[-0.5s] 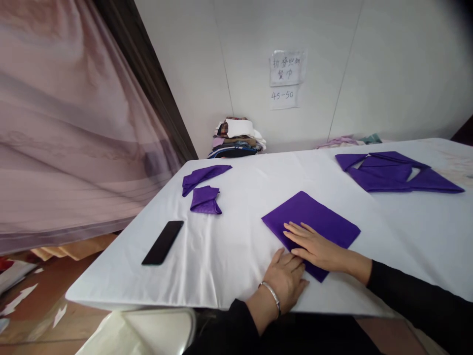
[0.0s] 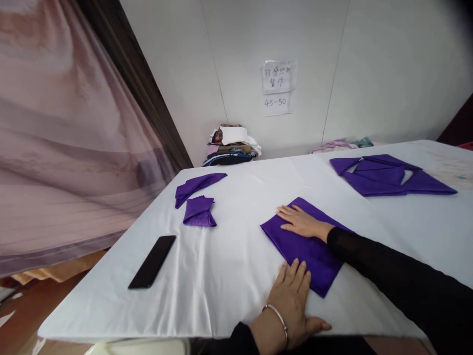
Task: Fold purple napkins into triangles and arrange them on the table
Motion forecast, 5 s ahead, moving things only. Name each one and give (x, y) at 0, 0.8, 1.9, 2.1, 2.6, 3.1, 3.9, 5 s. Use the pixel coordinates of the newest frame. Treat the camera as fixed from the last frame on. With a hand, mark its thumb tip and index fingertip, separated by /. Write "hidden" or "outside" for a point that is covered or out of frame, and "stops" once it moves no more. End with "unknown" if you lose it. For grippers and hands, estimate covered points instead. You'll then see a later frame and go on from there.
purple napkin folded into a square: (307, 244) (309, 241) (281, 231) (281, 231) (281, 231) (281, 230) (283, 232) (281, 228)
left hand: (333, 330)/(314, 273) (286, 238)/(275, 223) (252, 253)/(255, 250) (257, 257)/(258, 258) (263, 259)/(261, 264) (271, 252)/(264, 235) (273, 253)/(264, 234) (282, 262)/(291, 255)
right hand: (283, 228)/(276, 214) (304, 206)/(302, 198) (268, 290)/(257, 255) (286, 270)/(277, 242) unknown

